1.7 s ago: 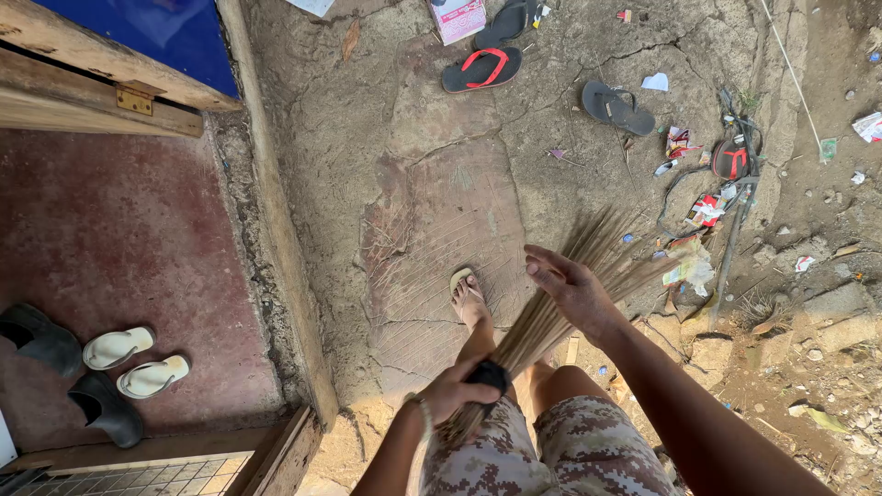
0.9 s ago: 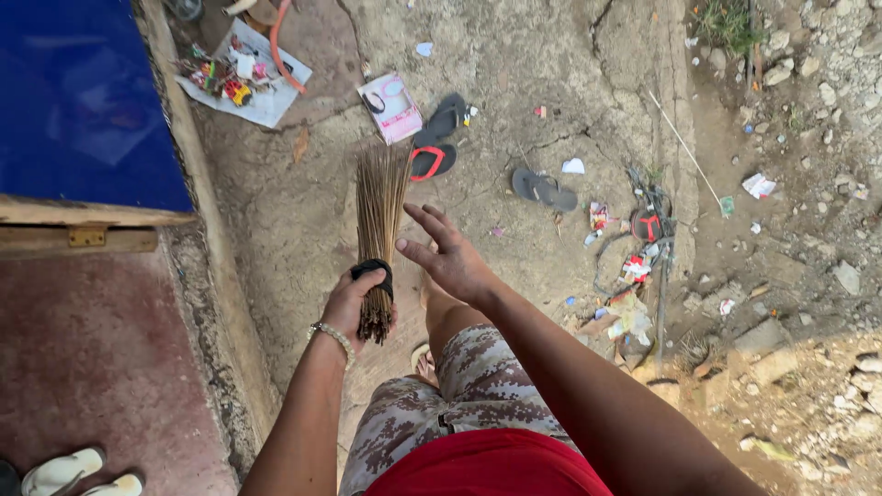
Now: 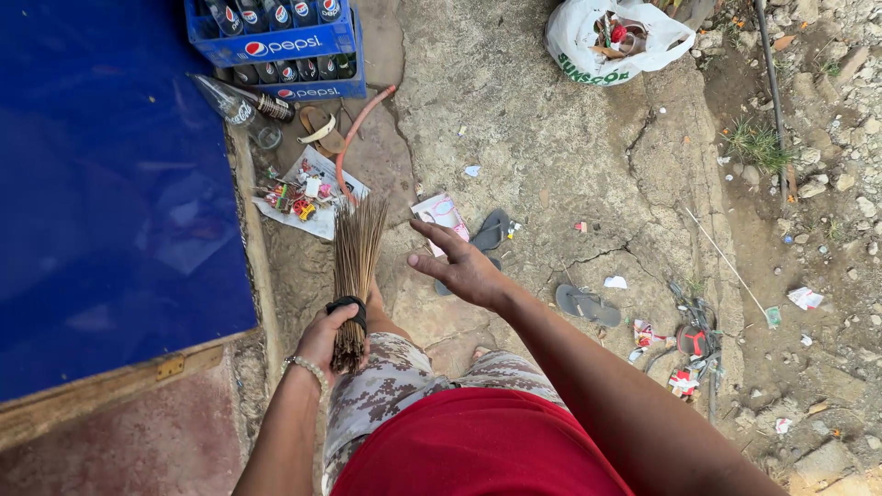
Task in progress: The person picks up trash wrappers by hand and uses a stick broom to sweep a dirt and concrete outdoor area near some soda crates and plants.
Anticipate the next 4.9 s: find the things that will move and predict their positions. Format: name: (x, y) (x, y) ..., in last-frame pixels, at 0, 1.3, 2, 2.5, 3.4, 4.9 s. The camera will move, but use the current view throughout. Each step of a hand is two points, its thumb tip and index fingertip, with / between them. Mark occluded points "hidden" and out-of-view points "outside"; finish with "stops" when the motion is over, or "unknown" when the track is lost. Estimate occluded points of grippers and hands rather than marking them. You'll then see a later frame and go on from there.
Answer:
stick broom: (356, 276) (343, 150) (400, 175) (348, 163) (362, 187) (342, 156)
orange hose piece: (345, 142) (345, 142) (469, 181) (478, 191) stops
tan sandal with straps: (321, 131) (321, 131) (447, 149) (493, 165) stops
tan sandal sole: hidden hidden (398, 135) (458, 199) stops
white plastic mailer: (317, 196) (317, 196) (317, 196) (317, 196) (317, 196) (311, 171)
left hand: (354, 305)/(353, 309) (348, 183)/(347, 181) (387, 212)/(385, 207) (345, 192)/(345, 193) (334, 201)/(340, 204) (339, 182)/(338, 188)
right hand: (412, 260)/(413, 221) (401, 188)/(411, 179) (398, 182)/(410, 176) (406, 194)/(417, 191) (403, 198)/(414, 195) (400, 192)/(410, 188)

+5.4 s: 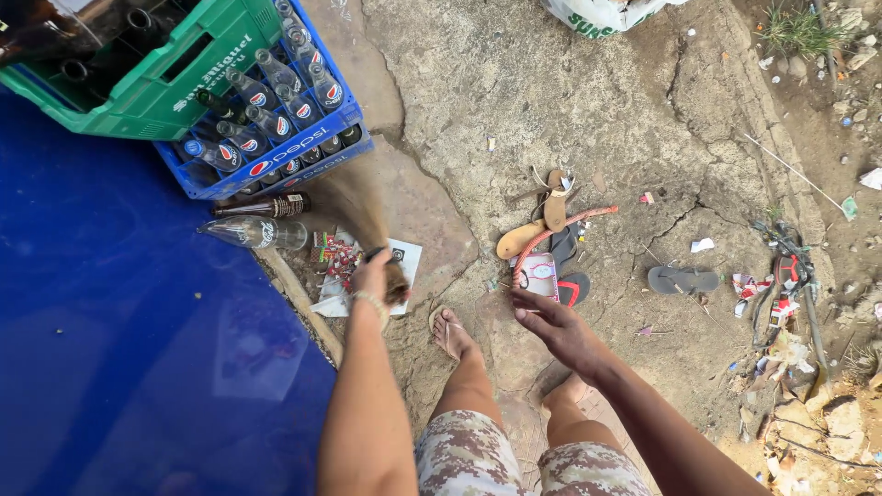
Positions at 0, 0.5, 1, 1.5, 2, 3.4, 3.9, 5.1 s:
stick broom: (372, 231) (418, 253) (425, 386) (503, 359) (494, 455) (440, 446) (497, 418) (425, 426)
left hand: (389, 249)/(391, 260) (429, 305)/(402, 287) (404, 471)/(394, 450) (521, 393)/(515, 398) (508, 457)/(515, 471) outside outside/(476, 474) (458, 465)/(435, 450)
right hand: (519, 313)/(512, 290) (530, 315)/(525, 295) (559, 325)/(549, 302) (609, 339)/(593, 318) (623, 352)/(605, 330) stops

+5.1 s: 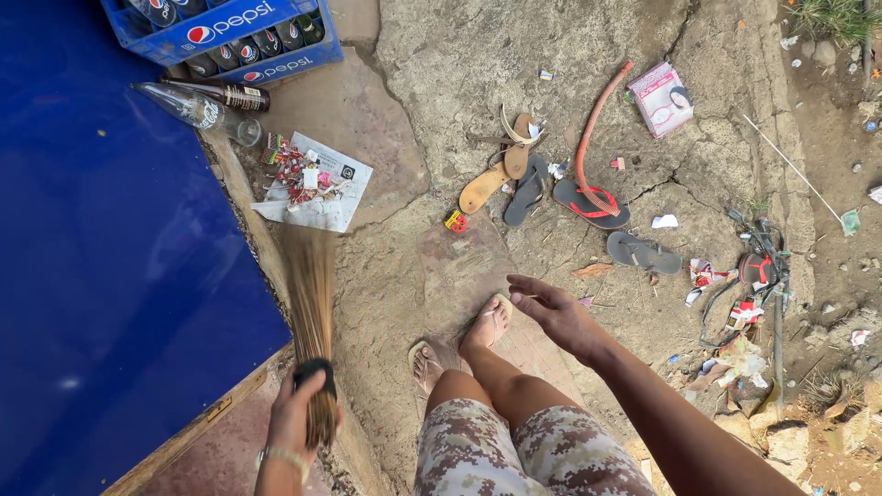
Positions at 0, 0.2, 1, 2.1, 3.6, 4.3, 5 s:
stick broom: (313, 331) (375, 274) (380, 287) (318, 254) (296, 260) (364, 278) (323, 251)
left hand: (330, 372)/(320, 359) (403, 310)/(380, 301) (364, 341)/(367, 330) (304, 292)/(309, 287) (290, 309)/(288, 295) (349, 314)/(354, 308) (335, 288)/(333, 285)
right hand: (514, 297)/(509, 280) (515, 302)/(511, 284) (497, 276)/(497, 258) (435, 243)/(443, 222) (405, 235)/(417, 204) (424, 239)/(432, 214) (426, 240)/(433, 220)

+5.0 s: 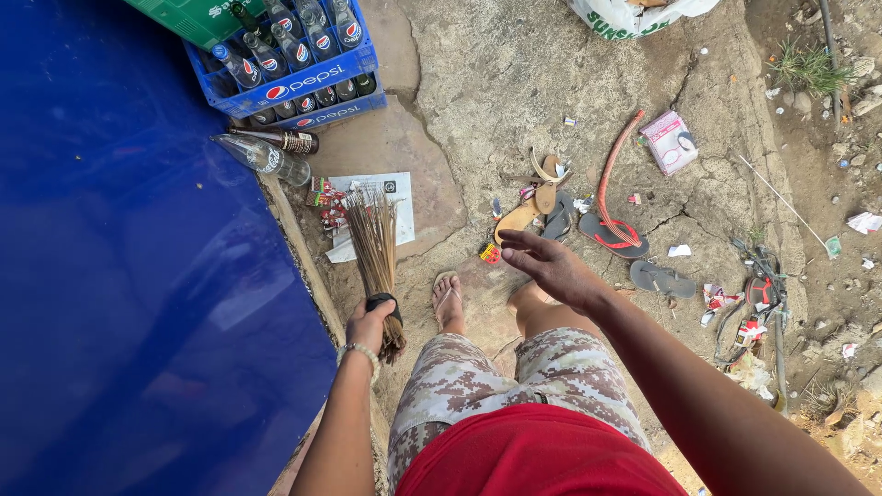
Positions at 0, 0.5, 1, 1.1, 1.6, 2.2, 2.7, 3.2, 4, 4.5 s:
stick broom: (378, 269) (394, 279) (375, 288) (387, 296) (364, 291) (439, 298) (479, 299) (446, 310) (435, 293) (434, 288)
small red and yellow toy: (489, 254) (489, 254) (489, 254) (489, 254) (489, 254) (489, 254) (489, 254) (461, 246) (371, 207) (371, 207)
left hand: (391, 303)/(386, 300) (403, 320)/(394, 312) (382, 325)/(370, 317) (384, 332)/(373, 322) (387, 344)/(352, 329) (422, 327)/(423, 326) (464, 317)/(466, 326) (450, 334)/(448, 331) (424, 313)/(432, 322) (437, 322)/(437, 318)
right hand: (504, 252)/(498, 236) (501, 255)/(494, 237) (500, 251)/(497, 230) (499, 250)/(497, 230) (505, 248)/(502, 230) (508, 250)/(502, 231) (519, 243)/(515, 226) (517, 238)/(512, 223) (525, 233)/(521, 220) (526, 241)/(521, 227)

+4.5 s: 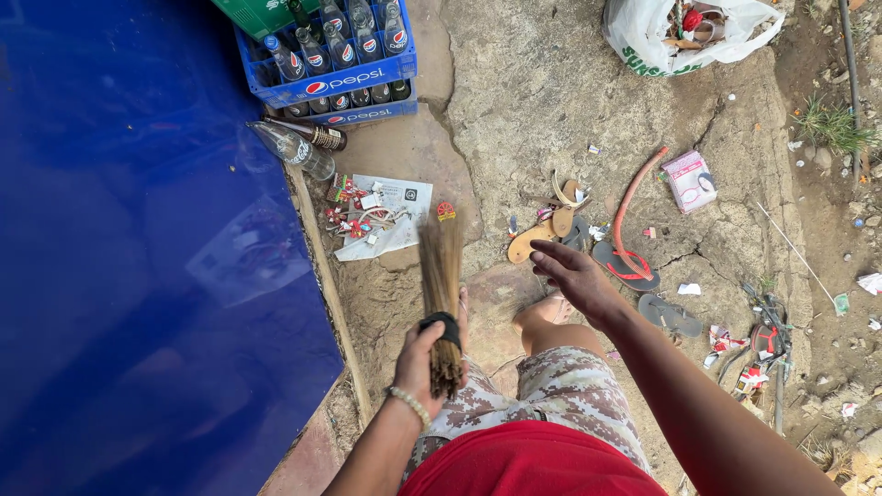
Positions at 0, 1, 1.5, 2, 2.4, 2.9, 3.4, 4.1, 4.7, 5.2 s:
stick broom: (441, 292) (419, 259) (360, 274) (395, 279) (453, 280) (535, 198) (529, 181) stops
white plastic mailer: (383, 216) (368, 215) (361, 204) (364, 208) stops
small red and yellow toy: (445, 211) (445, 211) (445, 211) (445, 211) (445, 211) (445, 211) (445, 211) (445, 211) (392, 204) (355, 214)
red and white candy wrapper: (393, 238) (393, 238) (393, 238) (393, 238) (393, 238) (393, 238) (393, 238) (384, 236) (401, 207) (367, 212)
left hand: (442, 325)/(440, 322) (416, 274)/(420, 283) (361, 295)/(366, 299) (411, 307)/(403, 309) (464, 322)/(454, 312) (492, 313)/(473, 265) (402, 284)/(386, 272) (398, 250)/(391, 237) (401, 214)/(398, 205) (383, 222)/(380, 225)
right hand: (537, 256)/(532, 243) (554, 255)/(548, 242) (550, 260)/(544, 249) (545, 261)/(539, 248) (531, 260)/(526, 243) (491, 257)/(495, 227) (435, 229)/(438, 207) (410, 219)/(405, 198) (417, 223)/(413, 205) (412, 221)/(410, 204)

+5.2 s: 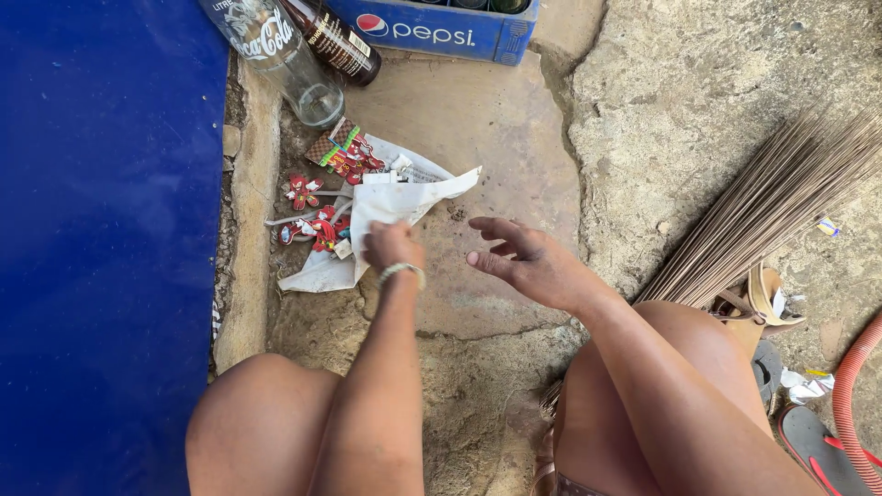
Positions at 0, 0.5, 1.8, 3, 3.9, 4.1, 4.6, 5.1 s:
white plastic mailer: (375, 209) (392, 196) (402, 189) stops
small red and yellow toy: (373, 211) (330, 215) stops
red and white candy wrapper: (398, 218) (350, 212) hidden hidden hidden hidden hidden hidden
left hand: (417, 239)/(411, 242) (407, 229)/(376, 201) (401, 261)/(382, 169) outside (230, 255)/(250, 148) (274, 228)/(285, 123) (338, 3)/outside (340, 36)/(354, 7)
right hand: (468, 256)/(472, 224) (466, 251)/(471, 221) (497, 310)/(528, 230) unknown

